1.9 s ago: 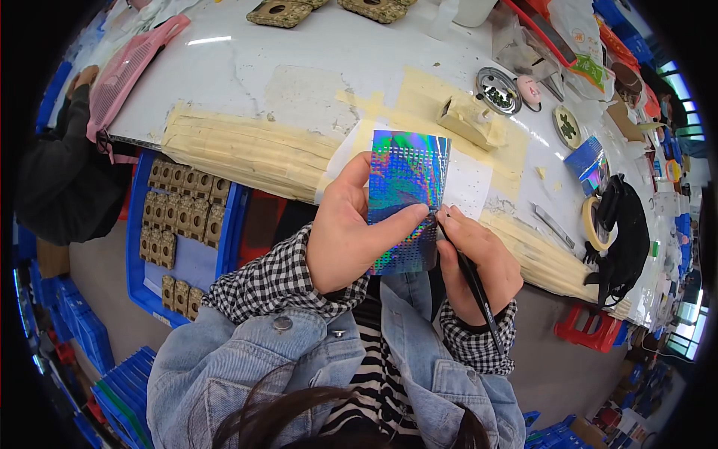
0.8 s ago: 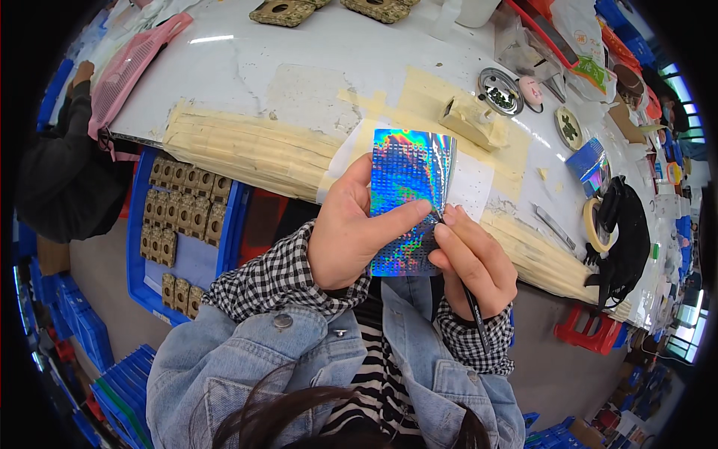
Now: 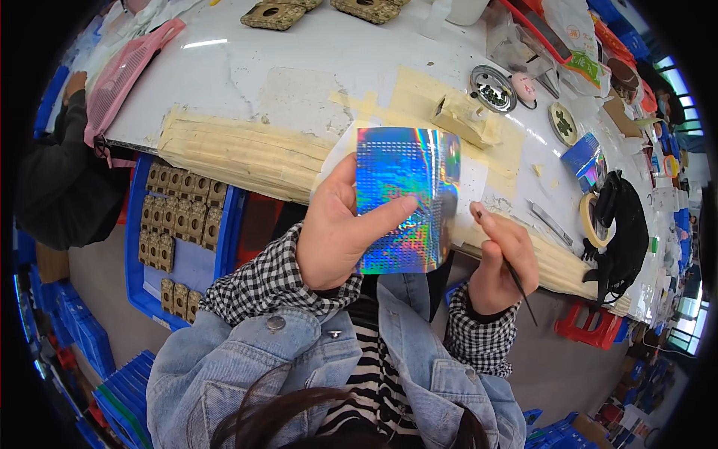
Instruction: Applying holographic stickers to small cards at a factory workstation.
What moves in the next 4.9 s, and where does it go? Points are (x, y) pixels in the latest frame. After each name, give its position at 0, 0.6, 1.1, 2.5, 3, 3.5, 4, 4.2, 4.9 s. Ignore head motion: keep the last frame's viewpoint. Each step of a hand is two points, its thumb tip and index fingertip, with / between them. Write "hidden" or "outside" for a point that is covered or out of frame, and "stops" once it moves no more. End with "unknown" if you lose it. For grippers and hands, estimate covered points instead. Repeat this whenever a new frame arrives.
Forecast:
holographic sticker sheet: (406, 199) (374, 175) (364, 167) (281, 139) (257, 145) (276, 143) (287, 133) stops
black tweezers: (509, 267) (488, 250) (510, 252) (580, 40) (541, 11) (557, 25) (574, 31) (562, 25) (563, 27)
left hand: (412, 200)/(405, 156) (378, 175)/(371, 141) (363, 166)/(358, 131) (257, 137)/(262, 112) (235, 144)/(236, 119) (253, 141)/(259, 117) (267, 128)/(269, 108) (269, 129)/(271, 107) (273, 130)/(272, 109)
right hand: (473, 238)/(482, 215) (472, 219)/(478, 208) (487, 221)/(493, 209) (562, 39)/(570, 31) (516, 24)/(533, 8) (547, 26)/(559, 33) (565, 27)/(563, 33) (555, 22)/(551, 24) (554, 18)/(553, 26)

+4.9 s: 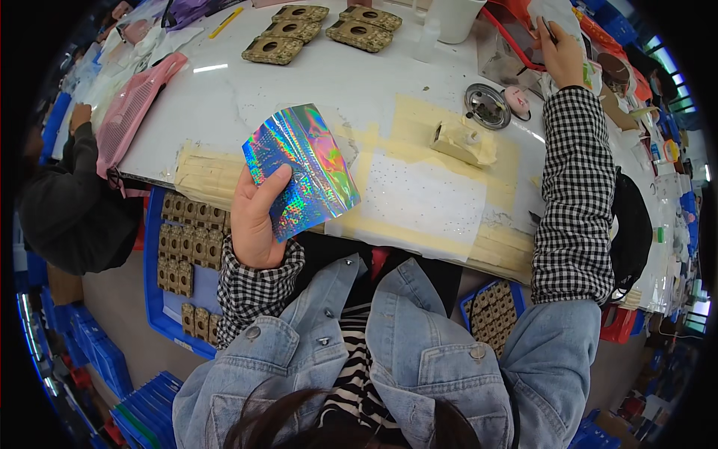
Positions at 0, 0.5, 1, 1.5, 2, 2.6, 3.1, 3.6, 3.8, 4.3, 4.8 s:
black tweezers: (549, 30) (548, 29) (552, 31) (560, 33) (553, 26) (553, 38) (544, 32) (538, 32) (542, 35) (534, 59) (533, 23)
right hand: (539, 23)/(539, 30) (539, 23)/(540, 30) (545, 28)/(547, 36) (550, 26)/(550, 34) (545, 15)/(540, 27) (531, 16)/(521, 19) (527, 11)/(521, 18) (521, 13)/(515, 20) (515, 21)/(524, 24) (508, 52)/(534, 41) (524, 23)/(515, 12)

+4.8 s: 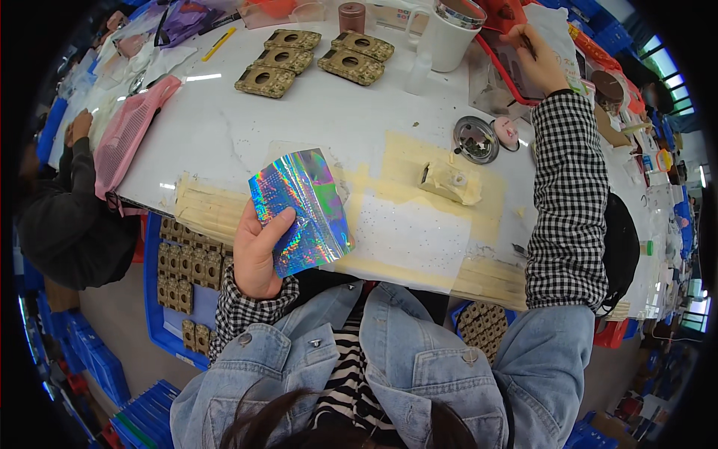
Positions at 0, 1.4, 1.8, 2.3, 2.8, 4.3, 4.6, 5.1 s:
holographic sticker sheet: (302, 211) (309, 193) stops
black tweezers: (528, 47) (543, 61) (570, 82) (570, 92) (571, 94) (569, 93) (569, 92) (558, 88)
left hand: (289, 211)/(285, 185) (293, 193)/(290, 165) stops
right hand: (519, 46)/(511, 35) (531, 53)/(527, 46) (559, 77)/(554, 68) (561, 88)/(557, 84) (562, 89)/(558, 85) (563, 91)/(559, 85) (562, 88)/(559, 86) (551, 83)/(542, 72)

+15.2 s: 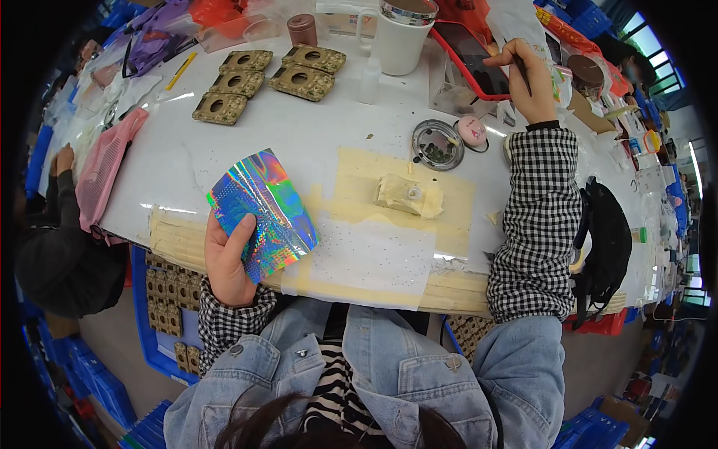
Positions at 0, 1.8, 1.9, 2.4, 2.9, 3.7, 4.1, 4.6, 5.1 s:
holographic sticker sheet: (263, 217) hidden (264, 216) (264, 216) (263, 217) (271, 214) (284, 230) (326, 276) (345, 283)
black tweezers: (522, 72) (522, 67) (521, 67) (543, 68) (527, 67) hidden (599, 345) (421, 336) (405, 343)
right hand: (515, 65)/(507, 60) (508, 47)/(499, 50) (509, 47)/(500, 50) (531, 40)/(517, 46) (514, 45)/(506, 49) unknown

